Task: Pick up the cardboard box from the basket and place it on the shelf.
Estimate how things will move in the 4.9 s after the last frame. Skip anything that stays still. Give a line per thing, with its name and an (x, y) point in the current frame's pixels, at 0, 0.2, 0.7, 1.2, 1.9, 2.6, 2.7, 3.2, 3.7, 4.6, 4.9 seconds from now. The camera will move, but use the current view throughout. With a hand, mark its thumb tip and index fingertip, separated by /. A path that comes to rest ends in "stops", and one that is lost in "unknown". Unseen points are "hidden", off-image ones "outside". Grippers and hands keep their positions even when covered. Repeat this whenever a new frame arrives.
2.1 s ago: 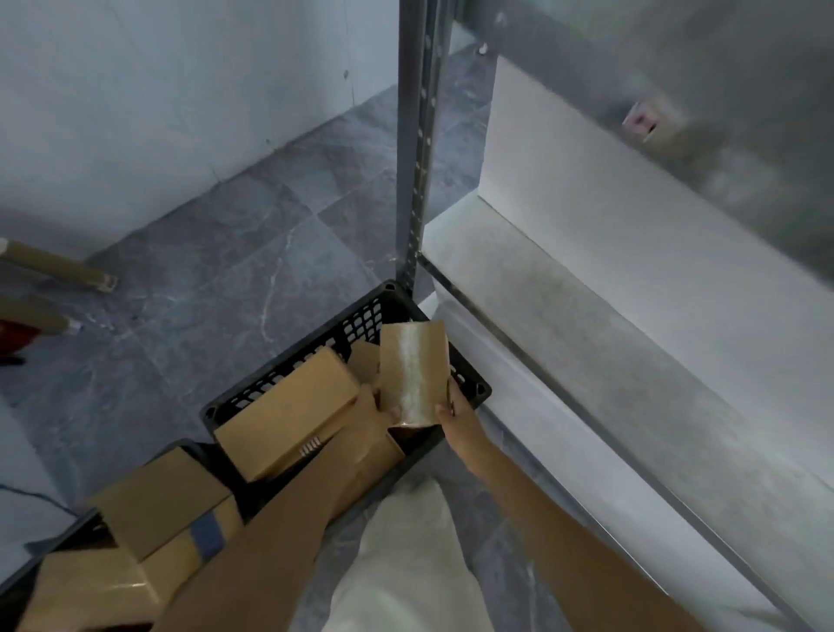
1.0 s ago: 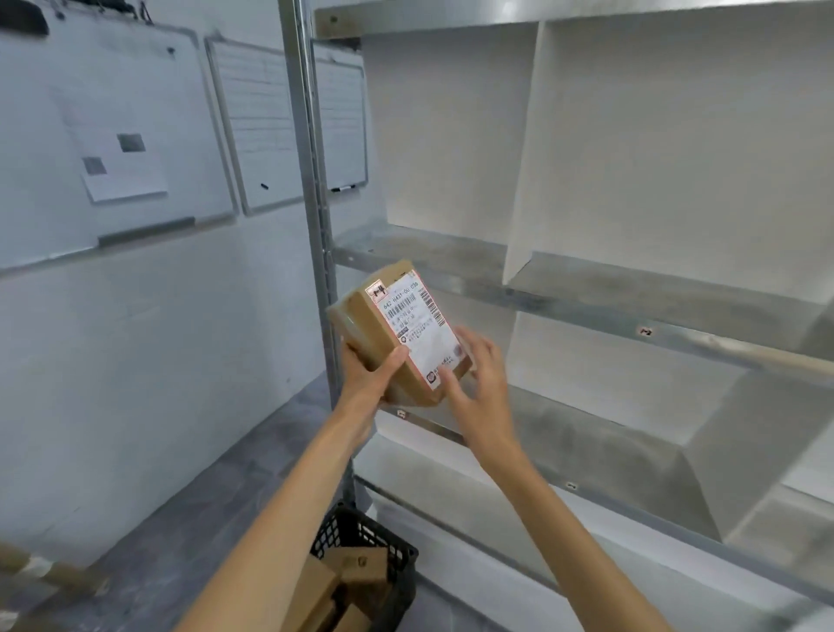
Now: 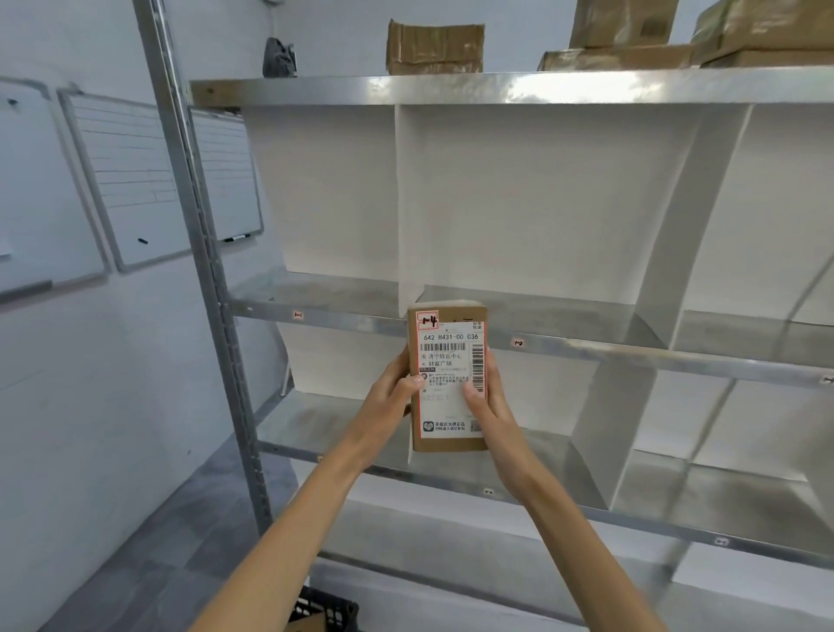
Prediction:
small cardboard box with red-bordered label: (448, 377) (472, 379) (572, 420) (702, 467) outside outside outside outside outside outside outside
left hand: (430, 375)/(436, 346) (451, 375)/(456, 346) (543, 411)/(545, 388) (658, 450)/(669, 428) outside outside outside outside outside outside outside
right hand: (459, 378)/(477, 340) (477, 386)/(496, 345) (581, 427)/(607, 386) (716, 478)/(761, 438) outside outside outside outside outside outside outside

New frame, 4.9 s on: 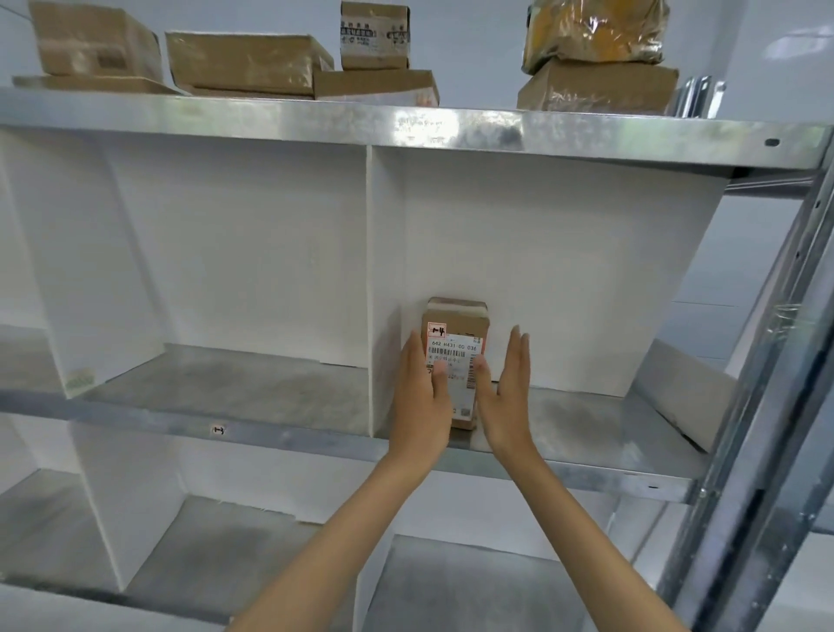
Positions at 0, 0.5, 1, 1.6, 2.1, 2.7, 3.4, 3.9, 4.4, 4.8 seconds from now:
left hand: (441, 355)/(428, 325) (157, 345)/(163, 306) unknown
right hand: (480, 352)/(518, 324) (230, 333)/(255, 279) outside outside outside outside outside outside outside outside

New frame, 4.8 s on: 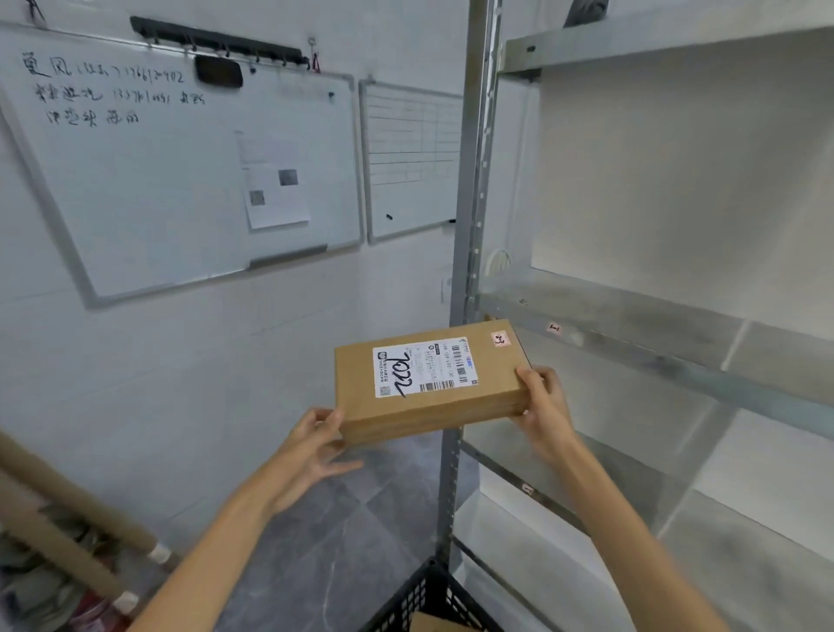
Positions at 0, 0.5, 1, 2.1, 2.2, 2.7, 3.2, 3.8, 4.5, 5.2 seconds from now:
long cardboard box marked 7022: (430, 381) (553, 417) (812, 454) outside outside hidden hidden outside outside outside
left hand: (347, 412)/(349, 420) (475, 489)/(472, 432) (763, 588)/(663, 461) outside outside unknown
right hand: (516, 368)/(520, 372) (714, 376)/(700, 375) (833, 491)/outside outside outside unknown

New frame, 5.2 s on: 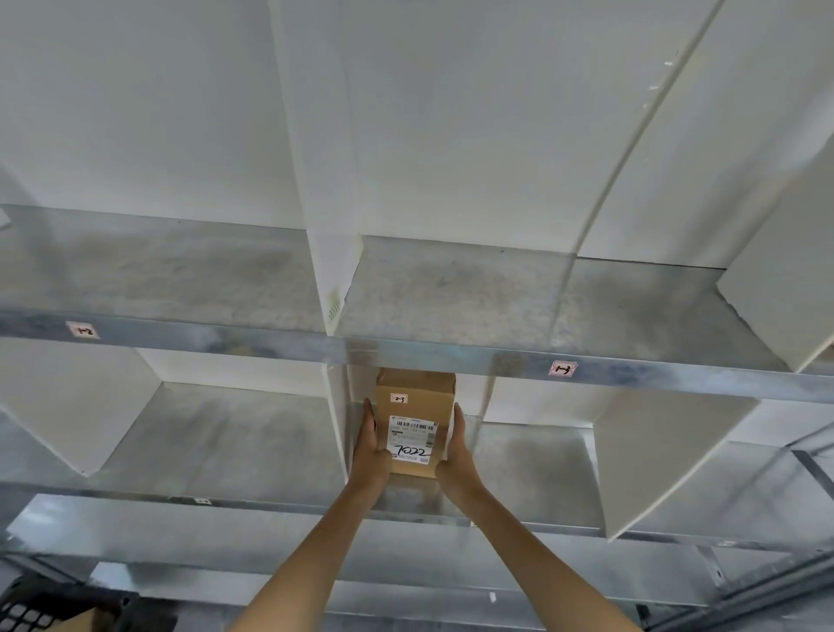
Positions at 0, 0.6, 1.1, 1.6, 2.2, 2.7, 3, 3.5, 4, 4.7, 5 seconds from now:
cardboard box with printed logos: (81, 622) (81, 622) (81, 622) (81, 622) (81, 622) (81, 622) (81, 622) outside outside outside outside
left hand: (394, 427)/(370, 395) (417, 482)/(382, 422) (370, 536)/(351, 488) outside outside outside outside outside outside outside outside
right hand: (417, 456)/(449, 400) (413, 483)/(462, 431) (412, 538)/(428, 490) outside outside outside (21, 626)/(30, 626) (75, 631)/(101, 618) outside outside outside

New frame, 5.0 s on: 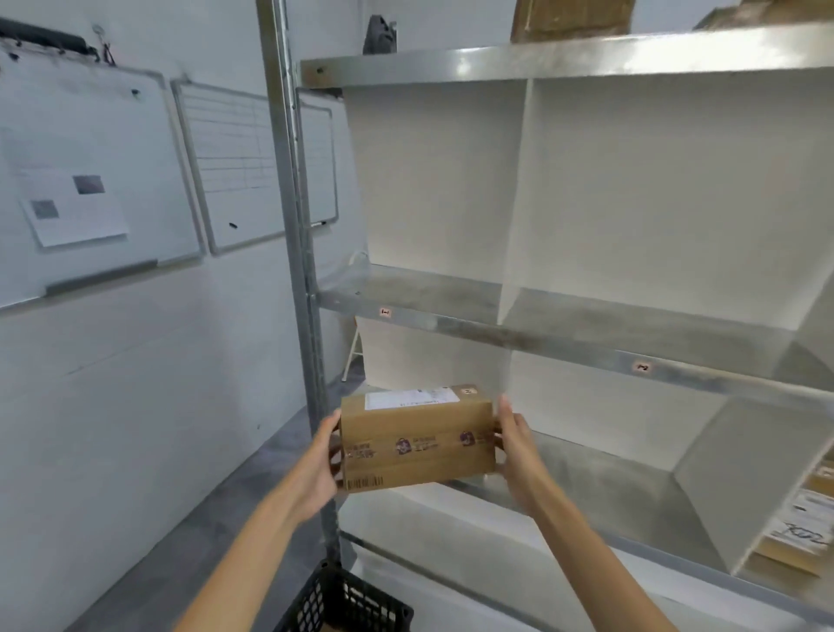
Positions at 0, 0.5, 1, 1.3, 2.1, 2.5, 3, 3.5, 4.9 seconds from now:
cardboard box with printed logos: (417, 438) (534, 425) (579, 423) (621, 435) (643, 488) (651, 499) (651, 502) (608, 461) (540, 424)
left hand: (342, 409)/(365, 415) (465, 398)/(463, 396) (514, 414)/(498, 401) (568, 457)/(539, 436) (651, 494)/(637, 446) (653, 511)/(644, 467) (639, 525)/(622, 482) (586, 467)/(590, 448) (515, 403)/(530, 413)
right hand: (500, 394)/(486, 415) (622, 410)/(626, 429) (676, 416)/(686, 402) (676, 427)/(706, 406) (682, 456)/(725, 401) (684, 473)/(698, 420) (682, 493)/(688, 438) (619, 466)/(641, 423) (554, 441)/(561, 408)

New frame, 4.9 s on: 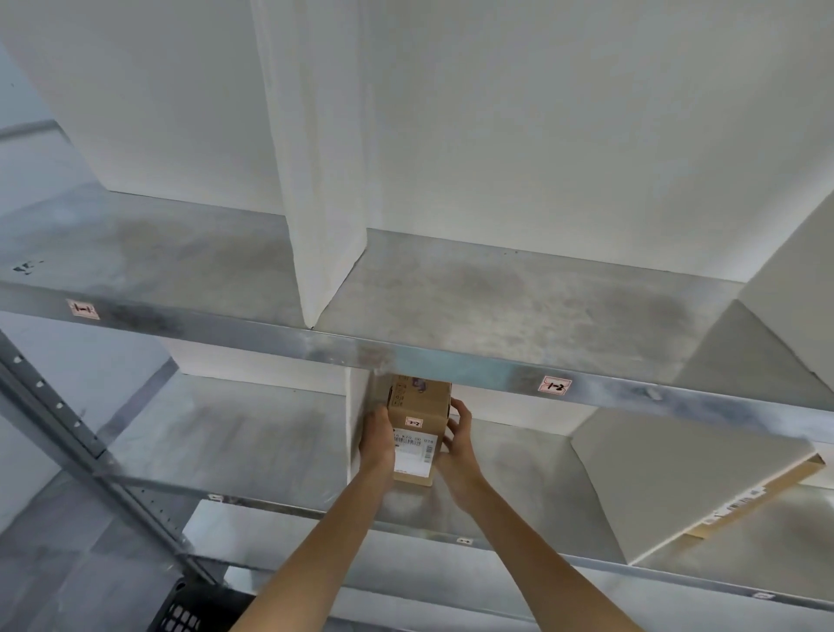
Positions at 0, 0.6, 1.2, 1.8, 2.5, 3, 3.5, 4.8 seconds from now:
left hand: (380, 405)/(401, 418) (375, 408)/(397, 416) (380, 564)/(385, 540) outside outside outside outside outside
right hand: (434, 450)/(443, 401) (435, 464)/(465, 412) (453, 581)/(477, 516) outside outside outside outside outside

